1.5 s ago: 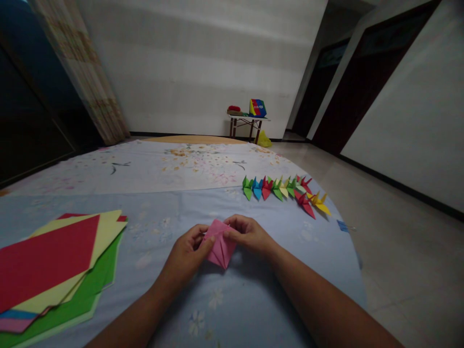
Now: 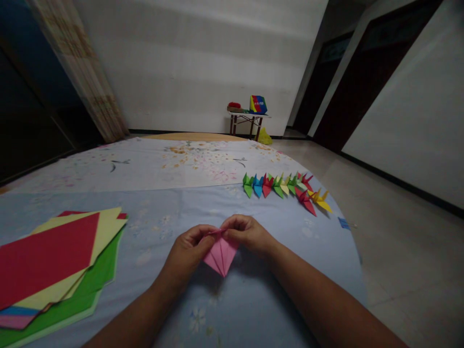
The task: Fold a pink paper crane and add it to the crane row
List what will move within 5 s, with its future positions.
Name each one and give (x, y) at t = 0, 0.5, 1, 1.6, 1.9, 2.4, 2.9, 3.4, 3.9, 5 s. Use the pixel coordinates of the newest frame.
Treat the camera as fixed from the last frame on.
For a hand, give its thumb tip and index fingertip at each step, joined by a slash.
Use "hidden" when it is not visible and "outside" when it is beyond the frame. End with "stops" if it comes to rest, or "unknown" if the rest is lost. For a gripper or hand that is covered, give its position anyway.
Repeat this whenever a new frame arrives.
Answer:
pink folded origami paper: (221, 253) (225, 252) (224, 252) (224, 252) (224, 253) (221, 254) (221, 249) (219, 248) (220, 233) (222, 238)
left hand: (219, 235)/(220, 233) (219, 236)/(223, 235) (221, 236)/(218, 231) (223, 237)/(224, 239) (222, 237)/(222, 240) (221, 238)/(218, 244) (217, 232)/(215, 238) (215, 232)/(215, 237) (212, 225)/(216, 222) (216, 233)/(216, 226)
right hand: (224, 234)/(223, 231) (227, 235)/(224, 233) (227, 233)/(222, 229) (226, 234)/(226, 235) (224, 233)/(226, 235) (220, 236)/(223, 238) (226, 230)/(225, 233) (225, 228)/(227, 234) (231, 219)/(226, 220) (224, 233)/(224, 229)

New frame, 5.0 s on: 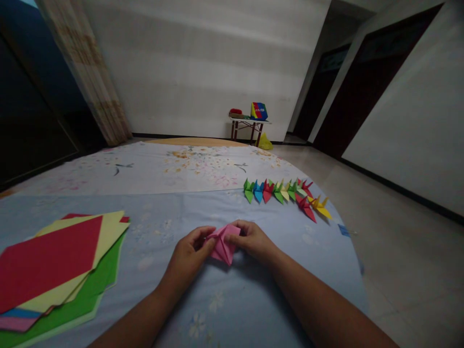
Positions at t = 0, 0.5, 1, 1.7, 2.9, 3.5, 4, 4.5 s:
pink folded origami paper: (223, 244) (221, 243) (220, 244) (220, 243) (216, 240) (214, 243) (214, 244) (211, 247)
left hand: (218, 238)/(217, 231) (215, 233)/(217, 228) (213, 233)/(217, 227) (213, 232)/(215, 227) (212, 233)/(219, 225) (211, 232)/(205, 215) (211, 230)/(208, 218) (212, 232)/(209, 221)
right hand: (226, 238)/(226, 234) (226, 239)/(226, 220) (229, 236)/(227, 222) (224, 245)/(226, 242) (226, 238)/(226, 219) (223, 238)/(225, 235) (226, 237)/(226, 232) (230, 245)/(224, 244)

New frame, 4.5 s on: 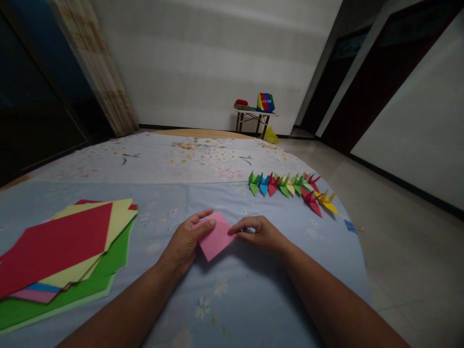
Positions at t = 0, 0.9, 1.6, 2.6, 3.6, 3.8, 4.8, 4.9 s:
pink folded origami paper: (215, 236) (223, 224) (223, 223) (220, 218) (223, 218) (222, 219) (228, 234) (228, 235)
left hand: (217, 222)/(213, 211) (227, 233)/(230, 228) (233, 239)/(232, 232) (230, 232)/(225, 239) (230, 233)/(224, 241) (230, 233)/(226, 242) (224, 246)/(232, 242) (225, 247)/(231, 245)
right hand: (234, 235)/(228, 234) (235, 226)/(235, 225) (234, 224)/(236, 225) (234, 220)/(234, 211) (232, 218)/(236, 228) (232, 219)/(237, 228) (235, 232)/(232, 225) (235, 230)/(234, 227)

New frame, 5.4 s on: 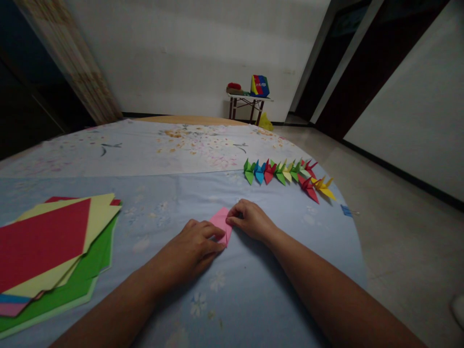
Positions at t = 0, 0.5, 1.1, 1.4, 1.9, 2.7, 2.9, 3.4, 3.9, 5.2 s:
left hand: (220, 253)/(230, 254) (222, 255)/(234, 252) (218, 253)/(232, 256) (211, 252)/(229, 236) (212, 256)/(236, 245) (213, 257)/(235, 248) (213, 257)/(236, 248) (213, 258)/(237, 248) (215, 257)/(237, 245) (221, 265)/(234, 250)

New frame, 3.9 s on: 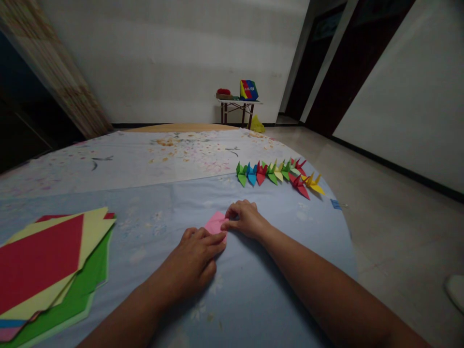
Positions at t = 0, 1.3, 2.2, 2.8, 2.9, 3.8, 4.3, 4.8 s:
left hand: (211, 261)/(233, 247) (218, 268)/(230, 252) (213, 268)/(234, 256) (207, 246)/(220, 230) (208, 247)/(219, 230) (208, 242)/(210, 243) (206, 239)/(209, 234) (219, 271)/(215, 243)
right hand: (221, 225)/(228, 219) (224, 219)/(228, 217) (225, 218)/(229, 217) (223, 219)/(225, 218) (222, 222)/(220, 218) (222, 247)/(220, 246) (219, 244)/(218, 238) (218, 227)/(212, 224)

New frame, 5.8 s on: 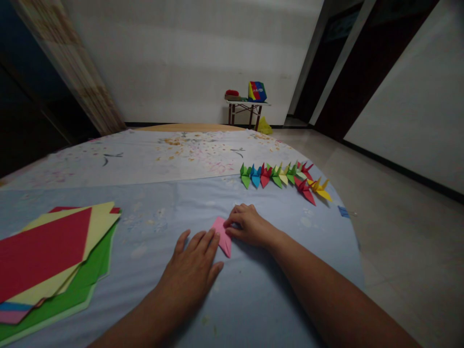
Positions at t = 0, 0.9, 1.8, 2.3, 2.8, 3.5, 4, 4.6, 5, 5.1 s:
left hand: (220, 263)/(222, 239) (210, 274)/(224, 244) (211, 273)/(227, 249) (210, 273)/(228, 249) (208, 273)/(229, 249) (206, 275)/(229, 250) (209, 280)/(231, 250) (209, 282)/(232, 251) (205, 279)/(230, 250) (204, 278)/(229, 250)

